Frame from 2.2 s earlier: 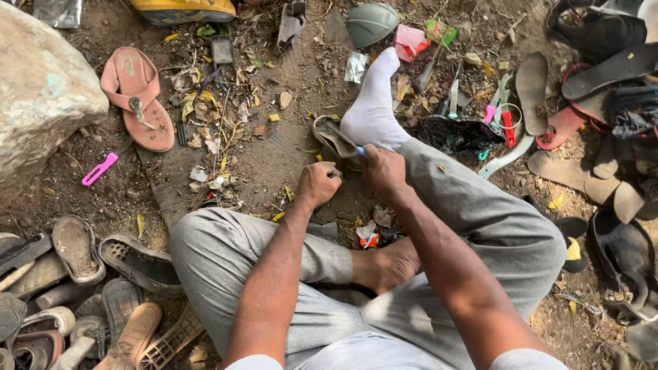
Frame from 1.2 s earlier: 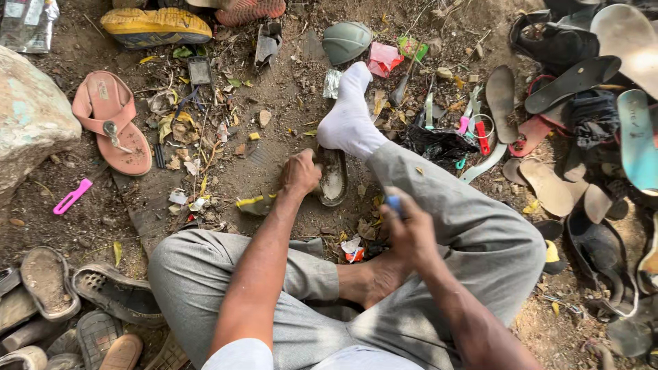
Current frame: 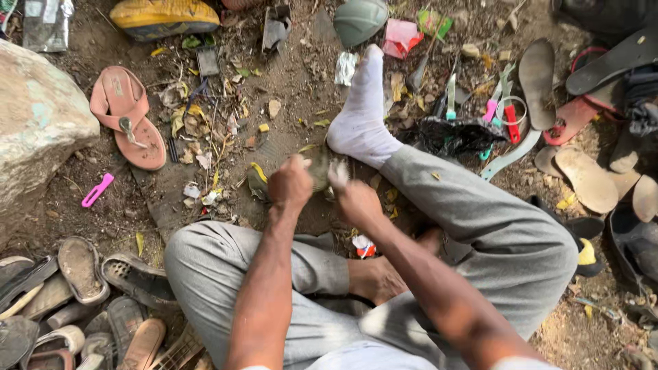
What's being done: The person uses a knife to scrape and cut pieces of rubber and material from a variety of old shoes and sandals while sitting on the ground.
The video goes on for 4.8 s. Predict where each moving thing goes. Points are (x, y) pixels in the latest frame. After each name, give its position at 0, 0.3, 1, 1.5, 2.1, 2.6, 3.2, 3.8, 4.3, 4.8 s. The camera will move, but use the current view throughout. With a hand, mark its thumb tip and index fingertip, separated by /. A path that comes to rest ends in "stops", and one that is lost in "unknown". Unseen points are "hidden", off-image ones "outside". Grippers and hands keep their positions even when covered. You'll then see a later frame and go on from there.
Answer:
blue-handled knife: hidden hidden (375, 205) (374, 193) (367, 208) (320, 158) (327, 151) (331, 172) (330, 196) (280, 111)
olive shoe upper with yellow trim: (263, 183) (262, 203) (589, 95) hidden hidden hidden hidden hidden hidden hidden
blue-gray sneaker with yellow trim: (164, 17) (164, 17) (164, 17) (164, 17) (164, 17) (164, 17) (217, 42) (267, 145) (220, 118) (227, 151)
left hand: (303, 162)/(301, 168) (296, 188)/(293, 191) (452, 192)/(449, 170) (326, 169)/(318, 178) outside (191, 47)/(176, 25) (213, 43)/(220, 27) (239, 160)/(237, 154) (231, 164)/(218, 165) (218, 179)/(217, 176)
right hand: (341, 199)/(332, 180) (327, 200)/(318, 191) (381, 229)/(378, 204) (377, 207)/(378, 190) (369, 219)/(369, 199) (331, 178)/(323, 154) (337, 165)/(327, 146) (335, 180)/(334, 173) (324, 208)/(330, 202) (281, 133)/(289, 98)

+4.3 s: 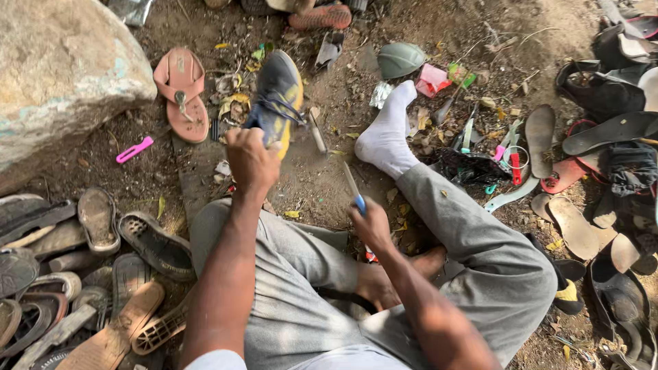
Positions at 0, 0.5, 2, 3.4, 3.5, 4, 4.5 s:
blue-handled knife: (356, 195) (322, 113) (355, 220) (338, 164) (335, 162) (341, 180) (354, 185)
blue-gray sneaker with yellow trim: (276, 103) (271, 134) (341, 137) (340, 139) (342, 138) (339, 150) (350, 145)
left hand: (275, 146)/(264, 145) (259, 159)/(257, 156) (328, 162)/(328, 162) (331, 166)/(329, 165) (331, 167)/(329, 164) (332, 170)/(328, 166) (339, 168)/(336, 165)
right hand: (349, 205)/(354, 201) (319, 133)/(332, 104) (375, 228)/(366, 228) (348, 189)/(349, 176) (345, 188)/(346, 175) (352, 203)/(352, 194) (356, 197)/(354, 199)

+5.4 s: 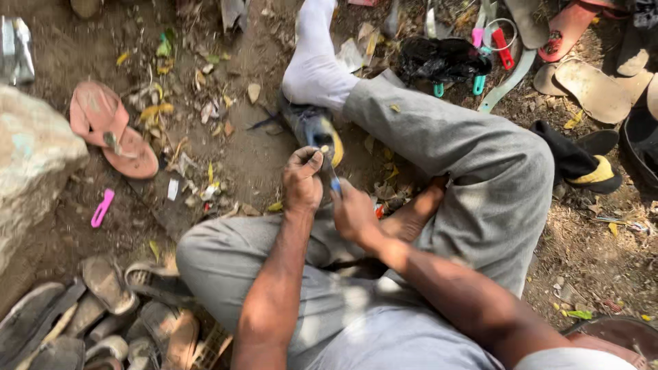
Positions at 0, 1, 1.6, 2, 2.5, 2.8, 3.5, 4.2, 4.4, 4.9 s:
blue-handled knife: (333, 180) (350, 194) (367, 167) (356, 159) (340, 152) (329, 143) (333, 184) (337, 160) (299, 133) (303, 88)
blue-gray sneaker with yellow trim: (316, 132) (331, 147) (305, 150) (301, 151) (302, 159) (304, 156) (298, 161) (291, 173) stops
left hand: (314, 157)/(313, 153) (332, 167)/(337, 163) (358, 147)/(352, 144) (353, 139)/(345, 138) (329, 134)/(315, 138) (316, 130)/(300, 135) (289, 124)/(288, 142) (270, 150)/(279, 146) (271, 157)/(279, 152) (279, 157)/(283, 158)
right hand: (334, 193)/(337, 191) (351, 203)/(350, 205) (367, 174)/(369, 180) (357, 166)/(360, 173) (338, 156)/(341, 158) (331, 151)/(333, 155) (334, 189)/(336, 188) (334, 175)/(343, 175) (300, 146)/(312, 150) (306, 106)/(311, 108)

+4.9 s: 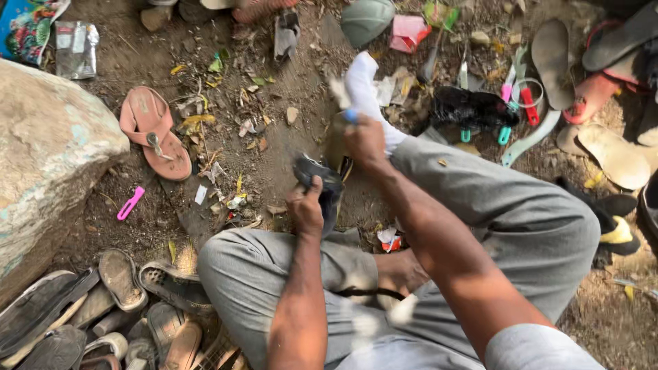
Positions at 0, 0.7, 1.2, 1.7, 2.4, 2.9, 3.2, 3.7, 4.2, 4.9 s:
blue-handled knife: (347, 109) (397, 173) (361, 169) (364, 190) (370, 251) (367, 239) (374, 254) (374, 245) (394, 213) (378, 198)
blue-gray sneaker with yellow trim: (322, 189) (324, 158) (335, 165) (336, 173) (335, 179) (337, 178) (341, 184) (346, 174) (339, 169) (329, 174)
left hand: (316, 173)/(318, 173) (348, 154)/(323, 154) (348, 149)/(327, 158) (339, 146)/(327, 157) (323, 145)/(322, 146) (315, 156)/(323, 158) (311, 161)/(327, 160) (354, 225)/(362, 213) (378, 184)/(378, 186) (382, 178)/(365, 180)
right hand: (347, 127)/(351, 129) (402, 176)/(397, 173) (366, 177)/(367, 180) (367, 194)/(368, 199) (372, 256)/(373, 248) (369, 248)/(372, 245) (380, 279)/(382, 264) (390, 273)/(388, 251) (393, 220)/(394, 216) (376, 202)/(379, 200)

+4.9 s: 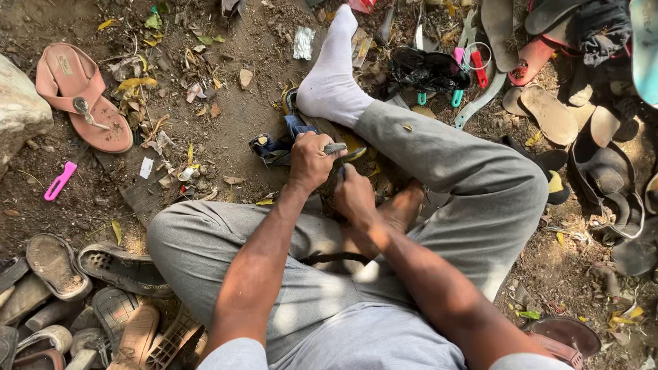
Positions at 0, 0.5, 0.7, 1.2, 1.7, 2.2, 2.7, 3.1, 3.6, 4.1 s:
blue-handled knife: (341, 172) (336, 169) (335, 184) (332, 120) (324, 124) (316, 127) (309, 130) (341, 173) (357, 161) (384, 147)
blue-gray sneaker with yellow trim: (291, 146) (294, 143) (293, 144) (297, 154) (297, 149) (294, 154) (297, 148) (239, 146) outside hidden
yellow sneaker sole: (334, 139) (334, 139) (334, 139) (334, 139) (334, 139) (334, 139) (334, 139) (334, 139) (334, 139) (321, 136)
left hand: (345, 150)/(329, 152) (338, 140)/(324, 146) (323, 177)/(317, 172) (295, 128)/(266, 104) (295, 118)/(286, 123) (289, 119)/(286, 129) (285, 118)/(282, 128) (212, 119)/(211, 130) (383, 114)/(367, 110) (336, 153)/(343, 159)
right hand: (339, 176)/(342, 174) (331, 176)/(333, 174) (336, 191)/(339, 185) (346, 140)/(339, 123) (302, 114)/(291, 101) (309, 130)/(298, 114) (331, 148)/(313, 129) (368, 193)/(347, 166) (363, 181)/(363, 162) (378, 159)/(381, 150)

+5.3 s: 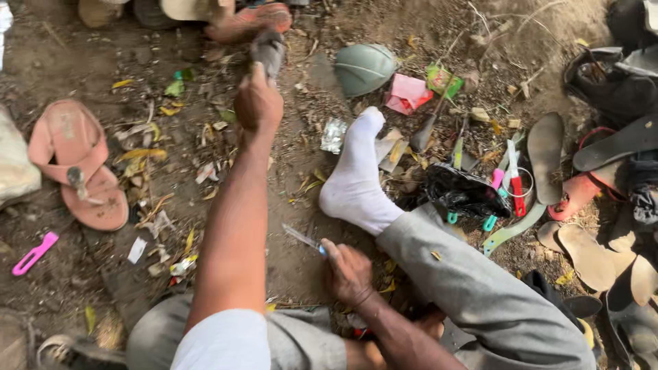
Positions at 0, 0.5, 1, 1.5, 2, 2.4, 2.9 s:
blue-handled knife: (311, 243) (309, 247) (304, 242) (305, 240) (307, 238) (317, 244) (359, 220)
dark gray shoe scrap: (267, 53) (377, 37) outside hidden hidden hidden hidden
gray-green domed rubber piece: (365, 69) (367, 63) (377, 17) hidden hidden hidden hidden
tan sandal strap piece: (222, 9) (222, 9) (222, 9) outside outside (253, 24) (248, 152)
left hand: (271, 82)/(262, 63) (357, 86)/(371, 54) (360, 20)/outside (412, 111)/(420, 92) (249, 22)/outside (257, 38)/(256, 24) (260, 145)/(242, 139)
right hand: (332, 258)/(325, 239) (326, 259)/(322, 237) (325, 260)/(321, 239) (326, 269)/(318, 245) (326, 258)/(323, 234) (334, 258)/(330, 235) (350, 222)/(355, 207)

